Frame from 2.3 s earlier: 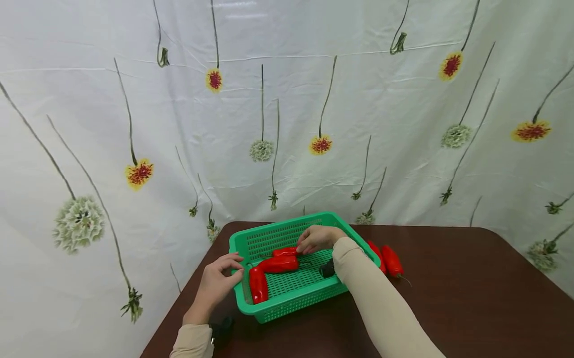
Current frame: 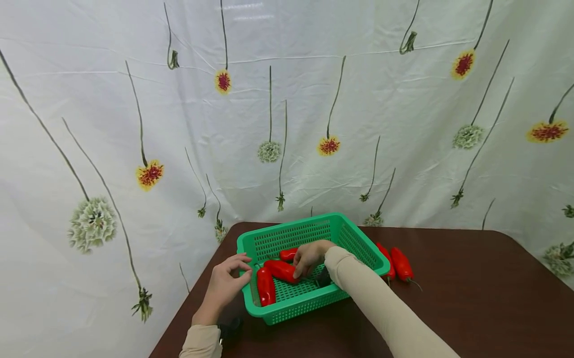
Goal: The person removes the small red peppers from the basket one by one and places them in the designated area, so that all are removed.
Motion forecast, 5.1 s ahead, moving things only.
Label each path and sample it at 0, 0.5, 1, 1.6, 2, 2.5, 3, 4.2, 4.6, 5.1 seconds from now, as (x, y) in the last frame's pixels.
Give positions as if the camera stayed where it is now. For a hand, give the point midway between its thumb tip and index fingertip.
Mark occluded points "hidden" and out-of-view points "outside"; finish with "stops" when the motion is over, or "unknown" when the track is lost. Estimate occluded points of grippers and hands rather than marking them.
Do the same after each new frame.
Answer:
red pepper: (283, 271) (280, 264) (274, 246) (266, 231) (268, 225) (295, 211) (343, 222) (403, 226) (416, 237) (421, 248)
left hand: (241, 270) (240, 270) (241, 270) (241, 270) (241, 269) (240, 269) (238, 269) (227, 272) stops
right hand: (283, 275) (285, 263) (278, 247) (272, 234) (272, 229) (299, 219) (343, 231) (395, 238) (403, 249) (411, 259)

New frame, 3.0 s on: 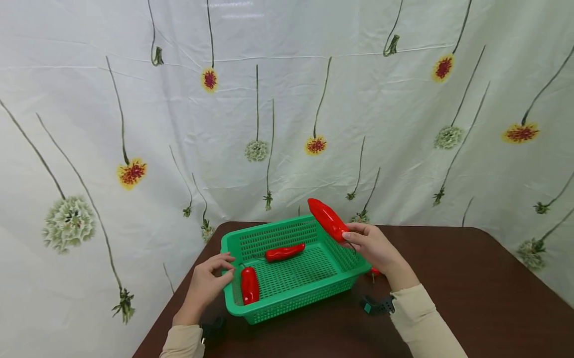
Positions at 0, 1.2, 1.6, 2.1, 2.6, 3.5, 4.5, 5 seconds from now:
red pepper: (328, 220) (396, 225) (409, 236) (411, 246) (411, 251) (409, 257) stops
left hand: (224, 268) (212, 272) stops
right hand: (329, 229) (379, 236) (387, 246) (394, 255) (396, 260) (394, 262) (393, 266) (393, 267)

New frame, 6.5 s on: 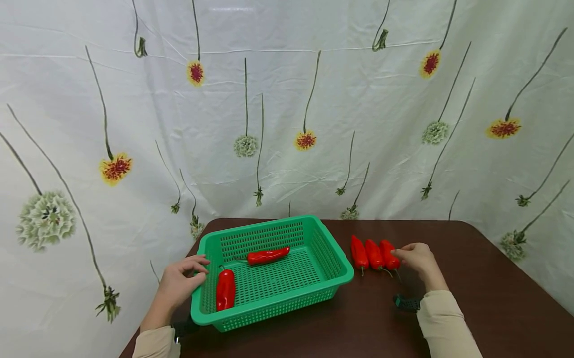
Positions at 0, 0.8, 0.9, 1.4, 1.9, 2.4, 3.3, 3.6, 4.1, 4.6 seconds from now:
right hand: (384, 250) (354, 237) (349, 238) (323, 235) (299, 233) (285, 238) (264, 233) (258, 235) (249, 241) (240, 251)

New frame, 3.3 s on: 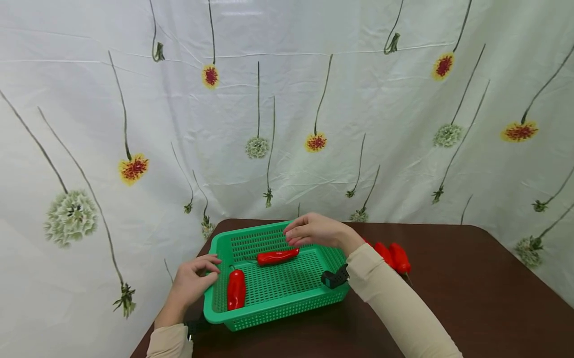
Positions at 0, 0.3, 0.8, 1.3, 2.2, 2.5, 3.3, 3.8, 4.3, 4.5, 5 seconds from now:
right hand: (275, 234) (269, 236) (260, 241) (251, 251) (234, 262) (230, 263) (230, 269) (234, 274) (236, 282) stops

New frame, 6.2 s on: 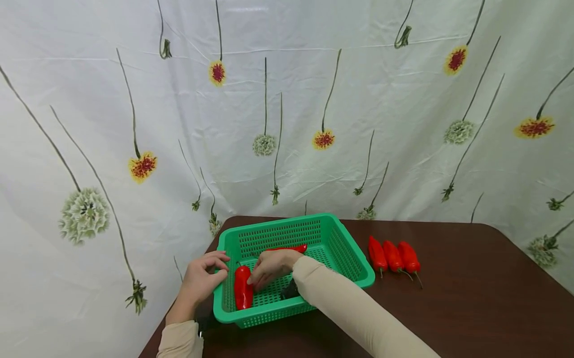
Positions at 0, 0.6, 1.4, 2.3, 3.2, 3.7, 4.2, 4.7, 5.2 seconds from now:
red pepper: (243, 287) (243, 288) (243, 288) (243, 286) (244, 276) (244, 266) (248, 258) (258, 246) (264, 244)
right hand: (238, 282) (236, 281) (234, 280) (233, 279) (233, 264) (234, 255) (239, 246) (249, 234) (256, 229)

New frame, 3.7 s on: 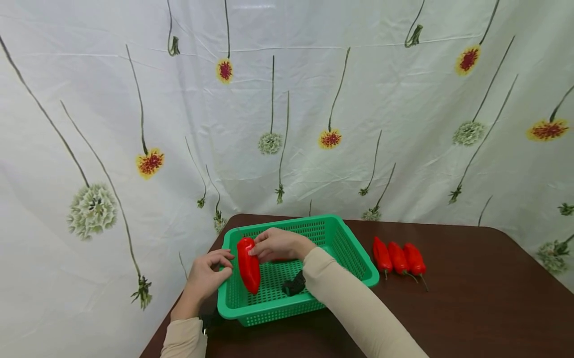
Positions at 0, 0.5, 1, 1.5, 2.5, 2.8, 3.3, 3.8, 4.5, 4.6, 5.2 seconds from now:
red pepper: (248, 265) (253, 257) (262, 245) (269, 243) (299, 249) (301, 251) (306, 251) (319, 245) (343, 234) (346, 233) (351, 232)
right hand: (238, 253) (243, 245) (254, 233) (261, 228) (293, 235) (295, 237) (301, 236) (314, 231) (338, 220) (341, 219) (346, 218)

